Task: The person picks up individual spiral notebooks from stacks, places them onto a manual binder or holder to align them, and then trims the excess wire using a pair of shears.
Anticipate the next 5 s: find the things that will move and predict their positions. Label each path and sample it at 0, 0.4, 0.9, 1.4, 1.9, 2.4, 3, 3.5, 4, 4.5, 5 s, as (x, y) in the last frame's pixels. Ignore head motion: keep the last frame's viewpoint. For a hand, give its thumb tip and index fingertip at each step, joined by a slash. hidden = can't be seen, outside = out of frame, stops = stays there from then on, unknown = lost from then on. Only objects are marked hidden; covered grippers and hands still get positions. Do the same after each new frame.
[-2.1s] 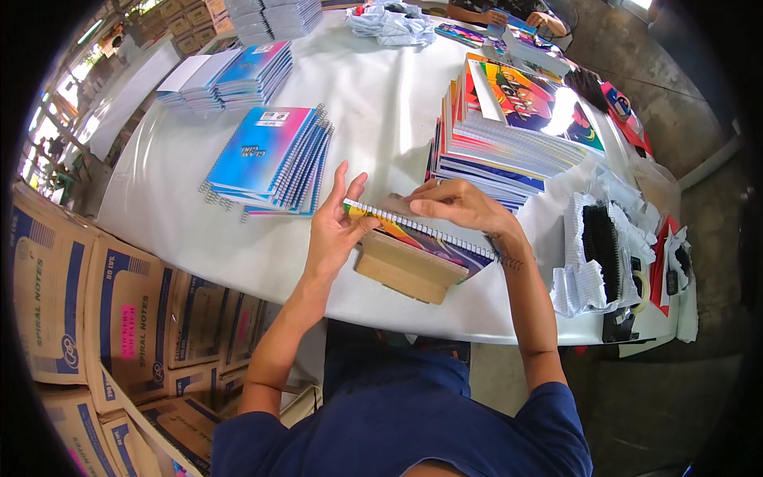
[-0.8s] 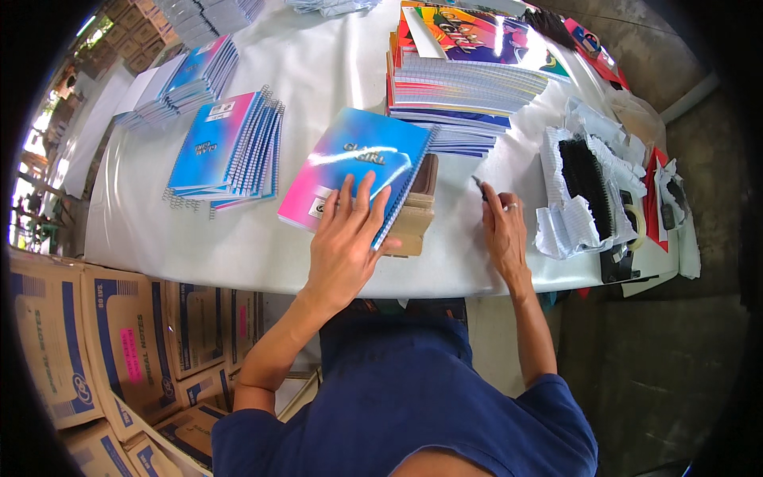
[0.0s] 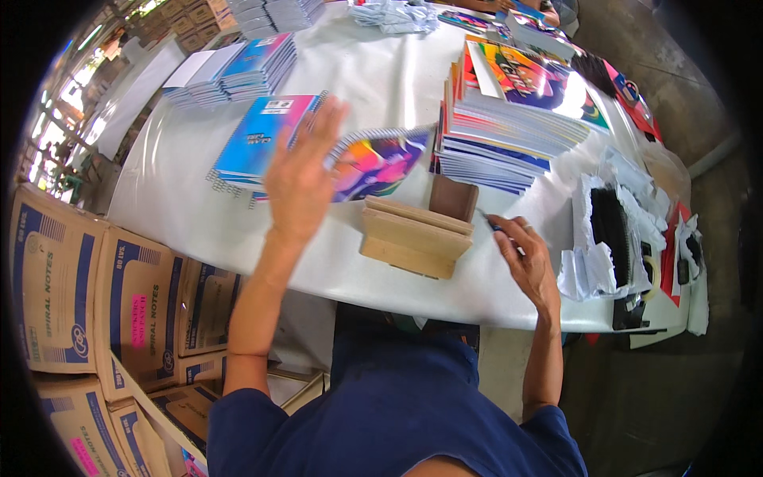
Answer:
blue and pink spiral notebook: (367, 166) (265, 131) stops
blue and pink spiral notebook: (536, 82) (536, 82) (546, 86) (543, 87) (548, 101) (536, 156) (472, 204) (473, 202) (431, 222) (412, 216) (409, 212)
blue-handled wire cutters: (501, 231) (521, 240) stops
left hand: (349, 156)/(344, 105) (267, 179)/(273, 145) (351, 135)/(349, 91) (474, 113)/(467, 75) (484, 133)/(496, 107) (460, 165)/(402, 90) (386, 180)/(383, 172) (373, 166)/(373, 158) (377, 209)/(375, 138) (380, 225)/(350, 156) (332, 193)/(304, 154)
right hand: (499, 234)/(494, 219) (587, 181)/(579, 176) (587, 106)/(593, 104) (586, 104)/(591, 109) (599, 126)/(602, 122) (614, 176)/(638, 170) (507, 237)/(533, 223) (497, 238)/(520, 224) (463, 264)/(482, 236) (435, 268)/(462, 213) (576, 210)/(582, 205)

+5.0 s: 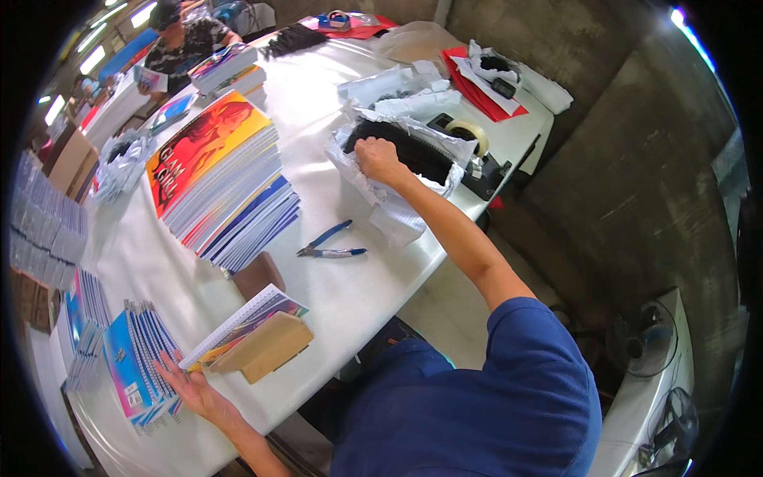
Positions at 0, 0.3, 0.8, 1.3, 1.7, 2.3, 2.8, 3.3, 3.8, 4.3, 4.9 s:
blue and pink spiral notebook: (242, 324) (242, 324) (224, 343) (227, 345) (228, 344) (239, 340) (234, 339) (265, 314) (256, 320) (254, 319) (247, 311)
brown rubber pad: (258, 275) (258, 275) (258, 275) (258, 275) (258, 275) (249, 283) (259, 270) (263, 294) (251, 300) (236, 305) (237, 309)
black spiral wire coil: hidden (382, 144) (313, 247) (309, 272) (308, 269) (329, 289) (317, 289) (301, 283) (290, 283) (287, 284) (225, 329)
left hand: (190, 372)/(155, 362) (174, 380)/(144, 369) (286, 295)/(247, 254) (291, 300)/(268, 266) (287, 299)/(264, 269) (316, 314)/(289, 266) (304, 308)/(268, 251) (282, 313)/(221, 262) (267, 324)/(207, 278) (254, 330)/(191, 288) (240, 332)/(211, 296)
right hand: (361, 162)/(363, 153) (362, 141)/(365, 139) (301, 265)/(288, 257) (297, 280)/(285, 279) (308, 281)/(296, 276) (277, 274)/(260, 272) (280, 284)/(265, 271) (288, 281)/(278, 280) (268, 276)/(266, 280) (245, 297)/(250, 289) (292, 314)/(234, 298)

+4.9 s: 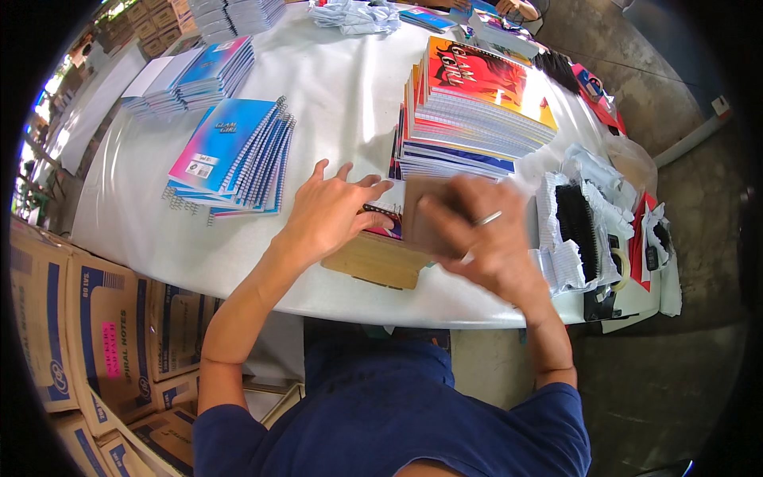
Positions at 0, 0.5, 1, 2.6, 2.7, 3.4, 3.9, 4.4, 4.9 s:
blue and pink spiral notebook: (381, 215) (389, 226) (393, 230) (380, 223) (383, 223) (373, 206) (361, 205) (321, 178) (250, 77)
blue-handled wire cutters: (487, 247) (487, 247) (487, 247) (487, 247) (487, 247) (476, 231) (425, 269) (456, 210) (474, 217)
brown rubber pad: (433, 215) (454, 253) (420, 202) (383, 196) (392, 199) (521, 211) stops
black spiral wire coil: (384, 212) (426, 223) (435, 228) (386, 213) (389, 213) (404, 226) (406, 215) (335, 133) (229, 53)
left hand: (378, 225)/(387, 177) (380, 230)/(388, 174) (380, 232)/(379, 159) (330, 207)/(323, 169) (330, 204)/(331, 173) (376, 264)/(386, 221) (385, 248)/(397, 204) (296, 162)/(289, 110) (146, 123)/(181, 73)
right hand: (444, 260)/(432, 204) (502, 307)/(452, 244) (457, 198)/(422, 200) (395, 201)/(390, 195) (405, 206)/(400, 197) (473, 249)/(483, 227) (424, 283)/(426, 254) (456, 224)/(454, 209) (358, 143)/(377, 91)

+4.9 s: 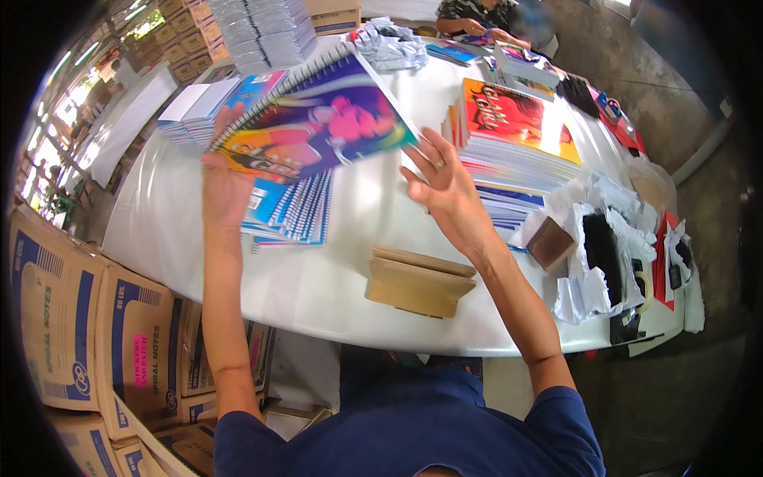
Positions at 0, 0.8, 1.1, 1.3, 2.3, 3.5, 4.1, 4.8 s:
blue and pink spiral notebook: (312, 123) (261, 177) (263, 179) (263, 179) (287, 181) (288, 214) (296, 216) (287, 216)
cardboard notebook holder: (418, 283) (442, 278) (470, 272) stops
stack of blue spiral notebooks: (288, 206) (288, 206) (288, 206) (288, 206) (294, 199) (294, 223) (301, 222) (293, 223)
left hand: (201, 153)/(231, 106) (248, 175)/(253, 153) (228, 154)/(237, 159) (221, 150)/(250, 159) (243, 191)/(272, 189) (305, 258)/(293, 225) (215, 203)/(210, 187) (257, 193)/(272, 201)
right hand: (408, 187)/(422, 137) (369, 278)/(371, 275) (385, 235)/(389, 212) (334, 147)/(342, 151) (350, 157)/(327, 167) (289, 147)/(312, 153) (363, 152)/(368, 139) (339, 213)/(345, 207)

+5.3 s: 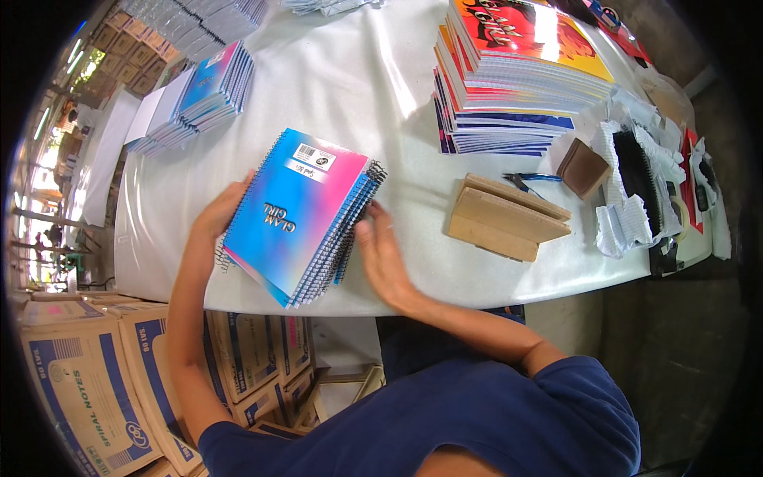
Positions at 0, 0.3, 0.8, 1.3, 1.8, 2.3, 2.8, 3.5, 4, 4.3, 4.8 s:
blue and pink spiral notebook: (293, 212) (302, 204) (302, 204) (285, 211) (291, 213) (294, 210) (286, 204) (285, 196) (292, 191) (289, 200) (289, 200)
stack of blue spiral notebooks: (303, 221) (311, 216) (311, 216) (302, 219) (308, 220) (312, 216) (305, 210) (300, 209) (310, 202) (314, 215) (314, 215)
left hand: (258, 176)/(269, 182) (174, 252)/(159, 230) (187, 194)/(193, 177) (242, 175)/(263, 193) (253, 208)/(267, 213) (231, 289)/(215, 284) (305, 283)/(301, 265) (265, 279)/(269, 264) (258, 282)/(259, 268) (279, 294)/(238, 275) (366, 182)/(348, 116)
right hand: (361, 220)/(383, 197) (355, 125)/(365, 128) (330, 260)/(322, 212) (332, 249)/(332, 219) (350, 274)/(358, 264) (395, 183)/(393, 163) (373, 179)/(362, 151) (382, 205)/(374, 188) (403, 194)/(394, 176) (550, 188)/(543, 171) (542, 199)/(546, 178)

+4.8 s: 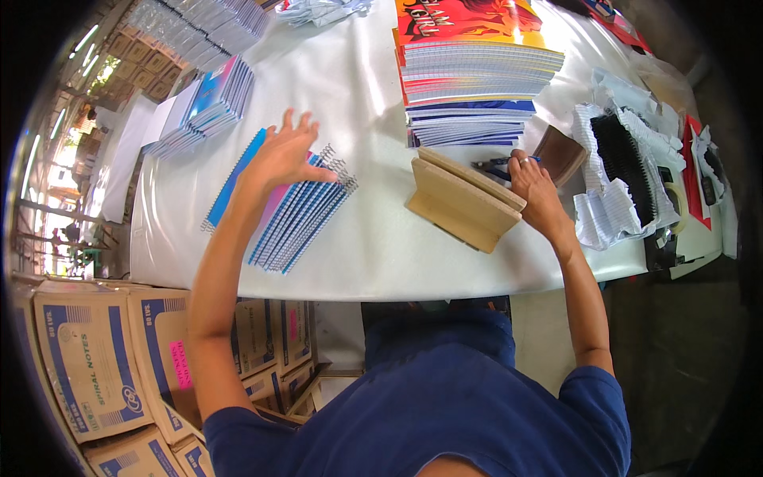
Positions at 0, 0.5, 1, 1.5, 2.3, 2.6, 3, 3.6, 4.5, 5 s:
blue-handled wire cutters: (497, 167) (500, 181) (503, 181) (516, 193) (346, 214) (330, 209) (330, 216) (333, 220) (341, 217) (346, 220)
left hand: (330, 179)/(316, 123) (327, 191)/(333, 166) (325, 191)/(336, 161) (323, 197)/(331, 161) (328, 166)/(368, 138) (328, 167)/(368, 137) (328, 172)/(369, 141) (332, 174)/(375, 142) (337, 179)/(380, 157) (341, 181)/(385, 165)
right hand: (512, 188)/(514, 166) (512, 187)/(510, 161) (512, 197)/(512, 168) (531, 215)/(525, 184) (359, 176)/(331, 222) (345, 172)/(315, 218) (344, 182)/(315, 229) (350, 185)/(320, 230) (357, 187)/(330, 229) (360, 190)/(333, 232)

